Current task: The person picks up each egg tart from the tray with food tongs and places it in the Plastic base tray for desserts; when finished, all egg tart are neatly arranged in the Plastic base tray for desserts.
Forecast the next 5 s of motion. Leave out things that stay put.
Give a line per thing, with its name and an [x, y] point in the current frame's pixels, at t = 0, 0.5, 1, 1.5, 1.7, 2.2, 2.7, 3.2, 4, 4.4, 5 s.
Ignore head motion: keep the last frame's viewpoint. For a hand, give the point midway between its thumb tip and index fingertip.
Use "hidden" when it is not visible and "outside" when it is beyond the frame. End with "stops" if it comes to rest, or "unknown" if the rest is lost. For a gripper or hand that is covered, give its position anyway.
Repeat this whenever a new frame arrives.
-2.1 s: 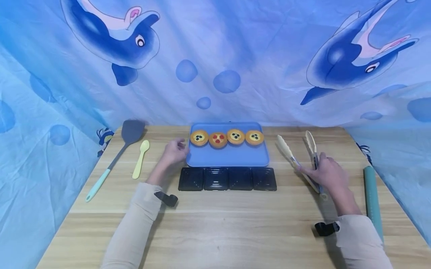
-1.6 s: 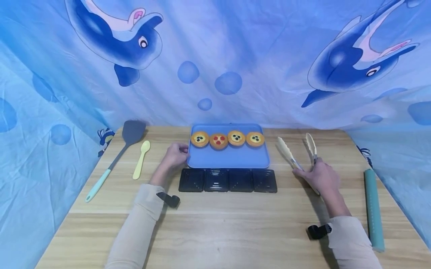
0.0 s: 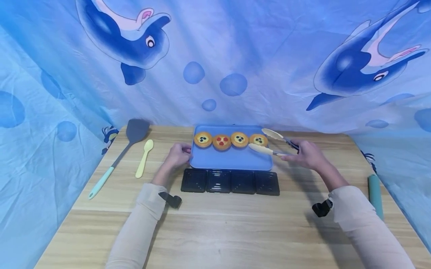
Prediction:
metal food tongs with cream tips: [280, 146] [279, 148] [284, 147] [293, 161] [298, 168] [296, 183] [295, 186] [297, 179] [273, 143] [265, 143] [261, 144]
egg tart with blueberries: [259, 141] [259, 140] [262, 139] [268, 154] [273, 159] [269, 177] stops
right hand: [283, 149] [281, 150] [288, 149] [301, 166] [306, 172] [304, 186] [302, 190] [305, 183] [278, 145] [266, 144] [264, 145]

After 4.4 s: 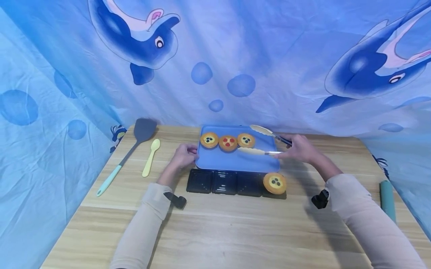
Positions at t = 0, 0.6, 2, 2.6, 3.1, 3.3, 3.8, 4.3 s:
metal food tongs with cream tips: [272, 145] [269, 146] [281, 166] [281, 176] [277, 179] [277, 178] [280, 169] [268, 148]
egg tart with blueberries: [246, 141] [246, 141] [252, 163] [251, 178] [250, 180] stops
right hand: [274, 146] [271, 147] [288, 168] [285, 179] [283, 180] [283, 180] [286, 172] [272, 150]

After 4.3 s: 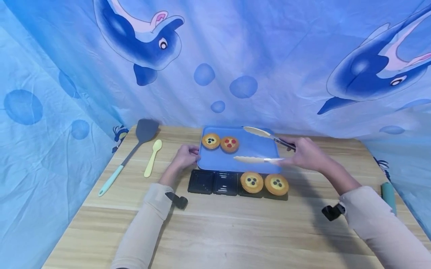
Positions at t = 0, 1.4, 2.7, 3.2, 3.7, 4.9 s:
metal food tongs with cream tips: [270, 149] [249, 145] [250, 172] [247, 177] [247, 177] [243, 145]
egg tart with red berries: [230, 145] [230, 142] [226, 172] [226, 178] stops
right hand: [274, 151] [251, 148] [256, 173] [252, 177] [252, 178] [244, 147]

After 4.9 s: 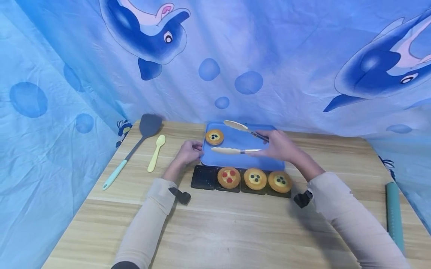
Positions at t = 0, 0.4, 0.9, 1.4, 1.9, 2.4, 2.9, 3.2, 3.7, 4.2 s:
metal food tongs with cream tips: [247, 141] [241, 140] [236, 140] [237, 138] [239, 139] [239, 149] [233, 163] [230, 169] [227, 173] [230, 174]
egg tart with blueberries: [215, 137] [215, 137] [215, 137] [216, 134] [216, 135] [213, 146] [206, 163] [203, 169] [203, 175] [203, 175]
right hand: [248, 143] [240, 141] [237, 142] [237, 140] [241, 140] [241, 150] [237, 164] [233, 169] [230, 173] [234, 174]

